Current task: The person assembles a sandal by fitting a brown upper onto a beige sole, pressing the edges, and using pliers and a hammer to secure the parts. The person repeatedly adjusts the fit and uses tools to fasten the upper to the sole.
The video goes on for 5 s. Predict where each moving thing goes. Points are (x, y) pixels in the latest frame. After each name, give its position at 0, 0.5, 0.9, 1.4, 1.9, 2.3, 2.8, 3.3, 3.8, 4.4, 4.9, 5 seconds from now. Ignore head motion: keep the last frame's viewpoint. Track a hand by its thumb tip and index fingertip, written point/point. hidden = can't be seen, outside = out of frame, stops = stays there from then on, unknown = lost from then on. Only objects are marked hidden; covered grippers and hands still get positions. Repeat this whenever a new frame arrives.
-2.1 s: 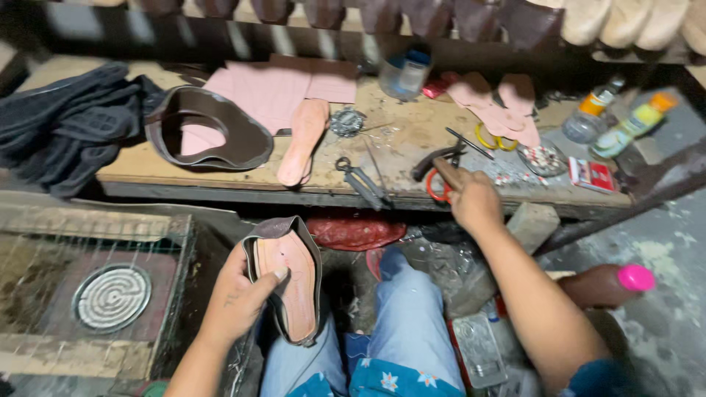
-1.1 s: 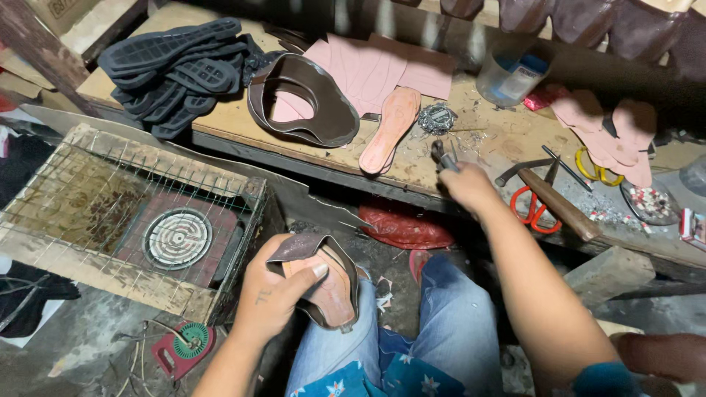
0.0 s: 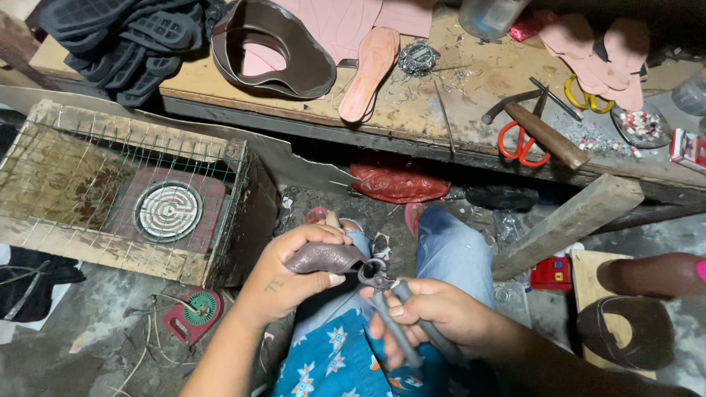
brown shoe upper on a wooden last: (325, 259) (333, 233) (368, 249) (377, 252) (383, 258) (380, 258) (381, 252) (386, 249) (382, 251) (411, 251) (425, 264) (412, 267)
metal pincers with grey handles: (392, 300) (362, 242) (361, 271) (379, 297) (377, 304) (367, 283) (365, 288) (373, 287) (362, 280) (469, 246) (462, 296) (461, 299)
left hand: (338, 281)/(336, 246) (326, 228)/(319, 210) (328, 264)/(326, 237) (333, 270)/(344, 248) (344, 291)/(351, 264) (341, 265)/(344, 246) (340, 273)/(346, 246) (352, 263)/(344, 253) (333, 280)/(344, 243) (414, 264)/(419, 208) (426, 261)/(435, 232) (426, 280)/(437, 246)
right hand: (396, 309)/(365, 297) (356, 251)/(367, 239) (359, 290)/(365, 272) (383, 321)/(368, 292) (389, 322)/(383, 282) (369, 287)/(377, 269) (374, 307)/(382, 287) (377, 303)/(379, 276) (369, 295)/(376, 281) (429, 246)/(446, 230) (447, 307)/(450, 283) (447, 311)/(453, 283)

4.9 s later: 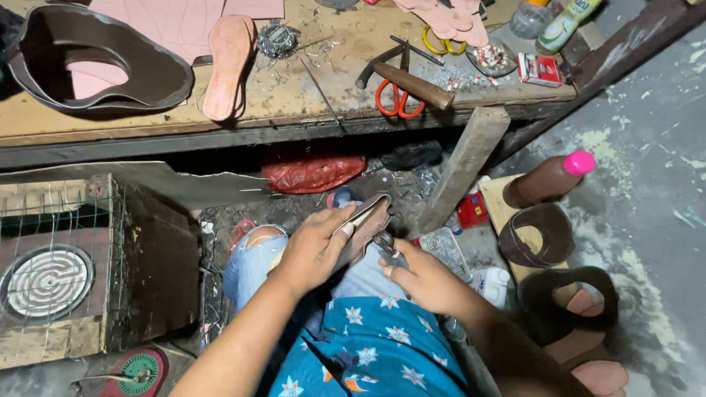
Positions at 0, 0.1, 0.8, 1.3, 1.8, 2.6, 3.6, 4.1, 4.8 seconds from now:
brown shoe upper on a wooden last: (353, 237) (341, 244) (330, 269) (342, 234) (349, 236) (349, 230) (307, 220) (284, 226) (280, 226)
metal pincers with grey handles: (392, 253) (390, 255) (403, 275) (371, 228) (371, 240) (381, 248) (370, 241) (384, 235) (376, 235)
left hand: (352, 233)/(353, 203) (358, 251)/(358, 216) (370, 278)/(380, 240) (349, 227)/(344, 195) (349, 247)/(349, 209) (357, 238)/(344, 223) (300, 232)/(303, 207) (258, 236)/(287, 225) (241, 214)/(273, 198)
right hand: (387, 269)/(385, 246) (388, 273)/(387, 245) (405, 293)/(406, 264) (369, 240)/(381, 224) (382, 263)/(387, 250) (384, 267)/(391, 247) (348, 253)/(358, 235) (370, 234)/(368, 222) (357, 248)/(360, 228)

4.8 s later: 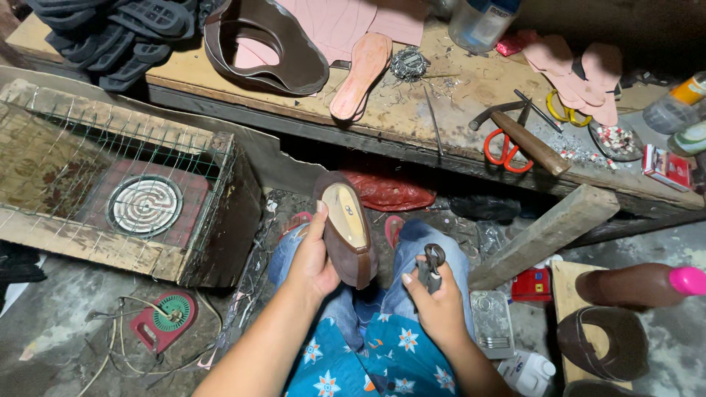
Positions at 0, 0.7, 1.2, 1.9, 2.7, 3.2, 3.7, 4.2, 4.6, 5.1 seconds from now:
brown shoe upper on a wooden last: (345, 228) (343, 233) (337, 231) (334, 255) (330, 234) (353, 289) (344, 252) (332, 246) (337, 269) (326, 241)
metal pincers with grey handles: (430, 271) (416, 266) (395, 276) (400, 275) (389, 272) (405, 322) (361, 269) (369, 295) (382, 312) (351, 273)
left hand: (318, 204)/(348, 201) (315, 210)/(339, 207) (310, 209)/(334, 208) (305, 209)/(312, 186) (337, 249)/(340, 210) (349, 302)/(369, 265) (339, 252)/(348, 219) (329, 248)/(339, 216) (348, 281)/(350, 247) (335, 246)/(321, 212)
right hand: (407, 277)/(416, 259) (391, 263)/(396, 250) (376, 269)/(382, 254) (383, 272)/(379, 261) (373, 278)/(359, 255) (414, 331)/(379, 316) (349, 273)/(357, 258) (365, 297)/(340, 278) (392, 305)/(354, 300) (334, 284)/(335, 269)

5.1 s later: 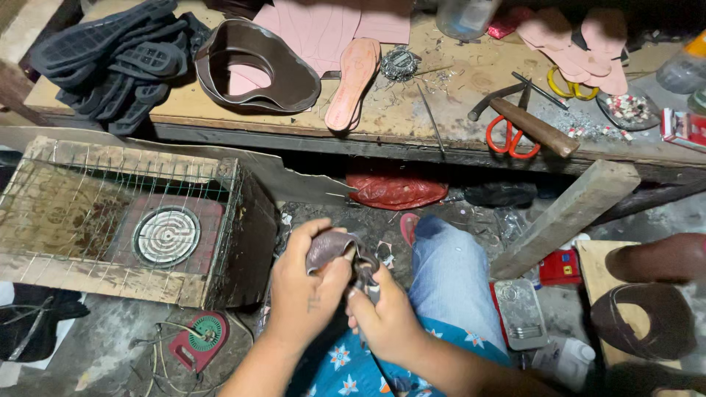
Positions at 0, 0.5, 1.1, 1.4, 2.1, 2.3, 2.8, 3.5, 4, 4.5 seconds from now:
brown shoe upper on a wooden last: (334, 254) (410, 241) (397, 262) (393, 270) (408, 255) (399, 265) (383, 273) (398, 253) (394, 259) (386, 263)
metal pincers with grey handles: (366, 280) (460, 285) (472, 301) (458, 305) (465, 289) (462, 270) (460, 278) (454, 256) (458, 253) (452, 257)
left hand: (344, 257)/(327, 226) (416, 235)/(414, 201) (437, 271)/(445, 237) (437, 281)/(446, 249) (426, 267)/(444, 225) (425, 271)/(443, 232) (432, 280)/(450, 242) (438, 258)/(448, 221) (442, 258)/(445, 225) (433, 267)/(448, 230)
right hand: (350, 294)/(350, 278) (434, 291)/(441, 265) (465, 301)/(457, 275) (452, 314)/(439, 290) (453, 274)/(450, 273) (453, 285)/(451, 276) (467, 300)/(469, 276) (441, 257)/(460, 247) (453, 272)/(459, 265) (474, 277)/(470, 261)

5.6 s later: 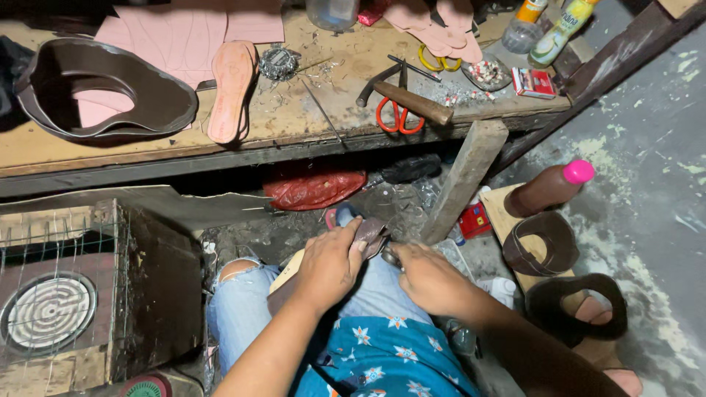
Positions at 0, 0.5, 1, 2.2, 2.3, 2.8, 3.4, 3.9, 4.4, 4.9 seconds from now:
brown shoe upper on a wooden last: (325, 262) (363, 246) (364, 239) (328, 265) (325, 262) (325, 265) (322, 268) (324, 275) (322, 269) (327, 274)
metal pincers with grey handles: (392, 256) hidden hidden (382, 246) (376, 250) (380, 250) (383, 268) (386, 255) (381, 251) (387, 264)
left hand: (360, 248)/(356, 222) (368, 242)/(366, 214) (369, 235)/(367, 209) (360, 258)/(358, 224) (358, 251)/(356, 222) (365, 248)/(360, 226) (363, 246)/(361, 226) (373, 259)/(368, 228) (369, 248)/(365, 224) (375, 260)/(374, 231)

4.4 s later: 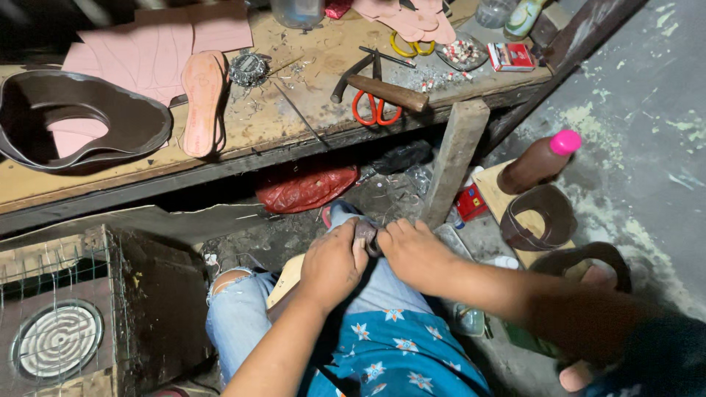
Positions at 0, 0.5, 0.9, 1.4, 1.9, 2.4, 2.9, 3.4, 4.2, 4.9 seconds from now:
metal pincers with grey handles: (375, 245) (383, 258) (377, 248) (376, 247) (377, 249) (383, 250) (380, 256) (380, 248) (382, 243) (382, 260)
left hand: (362, 244)/(356, 221) (369, 255)/(364, 227) (364, 246)/(359, 234) (361, 242)/(361, 225) (357, 245)/(355, 226) (368, 255)/(360, 227) (363, 249)/(366, 229) (358, 246)/(360, 229) (356, 243)/(362, 228) (366, 253)/(369, 230)
right hand: (397, 258)/(389, 243) (402, 268)/(401, 261) (397, 256)/(389, 245) (390, 260)/(390, 254) (399, 261)/(387, 244) (409, 265)/(405, 255) (396, 279)/(390, 264) (398, 269)/(387, 253) (393, 264)/(382, 249) (397, 265)/(401, 263)

